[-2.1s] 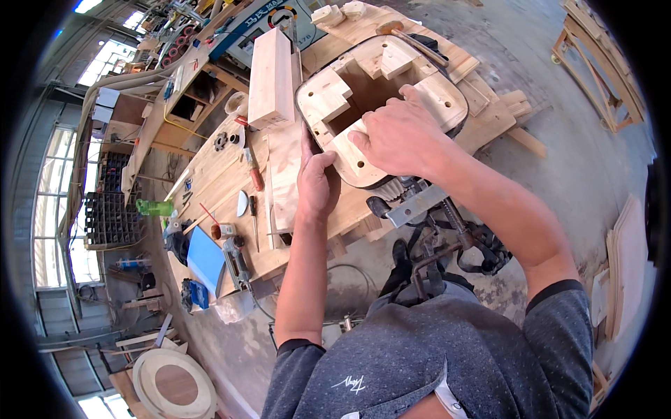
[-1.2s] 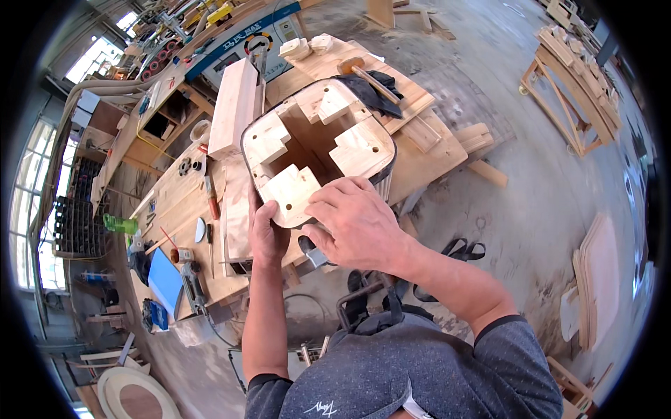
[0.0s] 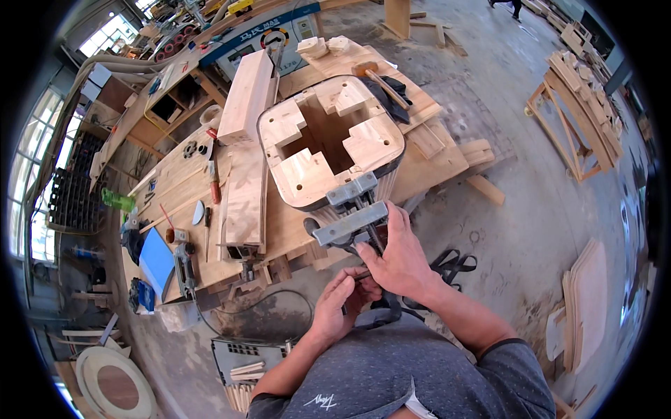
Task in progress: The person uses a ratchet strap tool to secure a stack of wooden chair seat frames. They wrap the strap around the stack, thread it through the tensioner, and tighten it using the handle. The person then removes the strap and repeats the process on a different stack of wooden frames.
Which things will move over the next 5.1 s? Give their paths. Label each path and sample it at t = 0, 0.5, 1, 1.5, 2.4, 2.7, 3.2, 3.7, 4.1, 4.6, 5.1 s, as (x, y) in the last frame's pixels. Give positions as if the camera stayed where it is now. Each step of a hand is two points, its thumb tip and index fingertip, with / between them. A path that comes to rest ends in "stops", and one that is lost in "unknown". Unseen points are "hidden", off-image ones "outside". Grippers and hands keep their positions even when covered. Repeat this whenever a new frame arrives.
hollow fluted wooden column: (330, 144) (330, 144) (330, 144) (330, 144) (326, 147) (329, 143) (325, 146) (328, 150) (328, 142) (320, 134) (334, 141)
wooden-handled mallet: (380, 82) (380, 82) (380, 82) (380, 82) (377, 78) (396, 65) (398, 93) (404, 107) (406, 66) (211, 159) (218, 197)
left hand: (347, 277)/(370, 271) (338, 278)/(362, 273) (338, 278)/(362, 270) (295, 260)/(305, 253) (297, 139)/(249, 127) (298, 137)/(255, 122) (293, 138)/(253, 126) (299, 140)/(275, 133) (297, 131)/(258, 127) (224, 145)/(226, 159) (229, 195)/(226, 200)
right hand: (364, 250)/(390, 201) (358, 248)/(381, 201) (356, 250)/(379, 203) (370, 253)/(383, 200) (386, 97)/(393, 101) (414, 106)/(408, 106) (410, 126)/(400, 116) (414, 141)/(405, 127) (427, 103)/(418, 81) (349, 87)/(353, 65) (359, 101)/(371, 83)

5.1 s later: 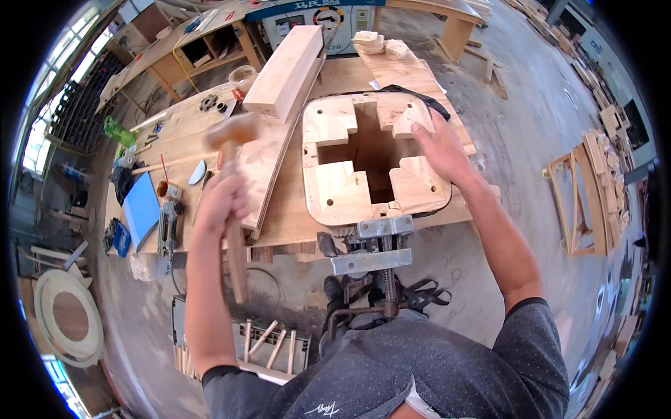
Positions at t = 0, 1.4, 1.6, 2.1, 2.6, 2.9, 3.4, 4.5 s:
metal strap tensioner with crank: (375, 259) (375, 259) (375, 259) (362, 262) (373, 254) (370, 253) (370, 258) (364, 258)
wooden-handled mallet: (231, 178) (506, 120) (461, 164) (434, 201) stops
left hand: (243, 178)/(238, 182) (396, 159)/(381, 112) (278, 288)/(264, 256) (303, 310)/(327, 303) (353, 311)/(378, 299) (350, 303)/(355, 296) (328, 300)/(343, 318) (391, 299)/(400, 314)
right hand: (415, 126)/(429, 109) (474, 187)/(474, 162) (448, 194)/(449, 192) (427, 210)/(429, 199) (390, 277)/(386, 259) (371, 270)/(371, 255) (399, 270)/(380, 263) (363, 265)/(354, 273)

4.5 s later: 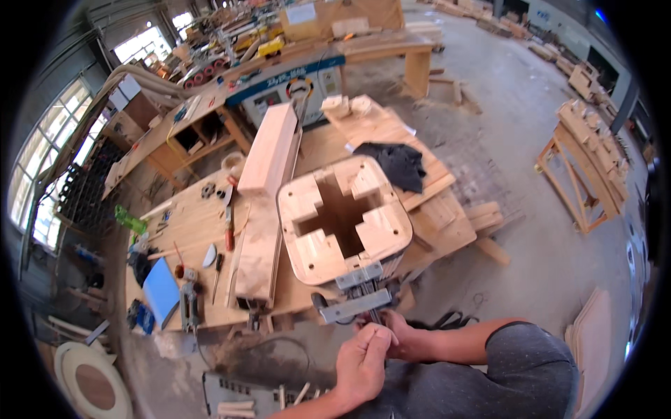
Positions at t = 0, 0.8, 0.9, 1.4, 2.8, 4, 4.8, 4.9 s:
hollow fluted wooden column: (344, 220) (344, 220) (344, 220) (346, 221) (486, 390) hidden outside outside
metal strap tensioner with crank: (358, 304) (352, 300) (353, 300) (363, 298) (422, 406) outside outside outside
left hand: (380, 333)/(393, 345) (315, 286)/(307, 279) (298, 276)/(286, 268) (322, 212)/(313, 160) (460, 366)/(520, 338) unknown
right hand: (367, 311)/(359, 319) (381, 303)/(370, 314) (385, 303)/(376, 313) (357, 236)/(370, 211) outside/(438, 405) outside outside outside

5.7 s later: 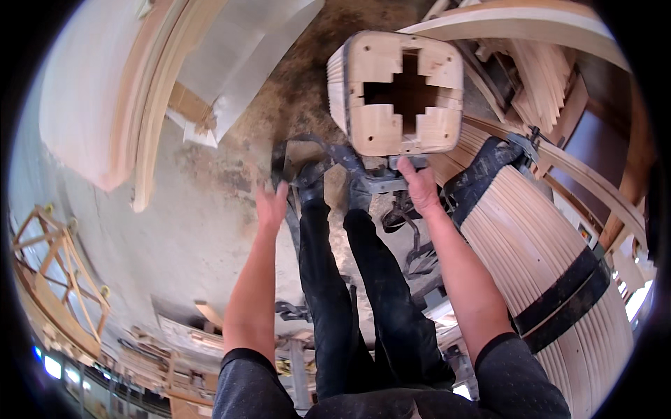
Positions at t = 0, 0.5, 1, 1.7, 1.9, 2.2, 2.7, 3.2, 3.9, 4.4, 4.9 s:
hollow fluted wooden column: (401, 94) (399, 88) (388, 95) (411, 83) (384, 84) stops
metal strap tensioner with crank: (396, 178) (410, 179) (412, 178) (415, 170) (373, 188) hidden hidden hidden hidden (361, 200) (361, 200)
long black strap: (285, 157) (286, 155) (290, 153) (244, 161) (243, 163) (311, 193) (333, 266) (245, 314) (283, 418) outside (235, 414)
left hand: (284, 186)/(262, 184) (303, 216)/(282, 214) (305, 210)/(295, 211) (301, 106)/(275, 98) (397, 183)/(368, 158) (369, 259)/(339, 227) (254, 286)/(260, 284) (174, 380)/(170, 371) outside outside outside
right hand: (399, 160)/(399, 152) (437, 153)/(429, 146) (439, 142)/(427, 141) (432, 157)/(438, 157) (392, 207)/(396, 182) (386, 199)/(370, 187) (379, 241)/(375, 252) (448, 124)/(447, 122) outside unknown

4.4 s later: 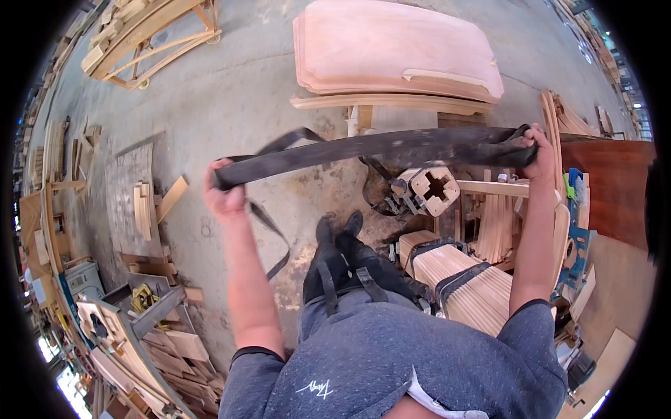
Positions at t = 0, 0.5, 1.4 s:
long black strap: (377, 149) (353, 156) (334, 207)
left hand: (211, 166)/(216, 161) (307, 171)/(307, 173) (203, 368)/(208, 365)
right hand: (534, 134)/(533, 129) (430, 125)/(413, 142) (349, 127)/(350, 113)

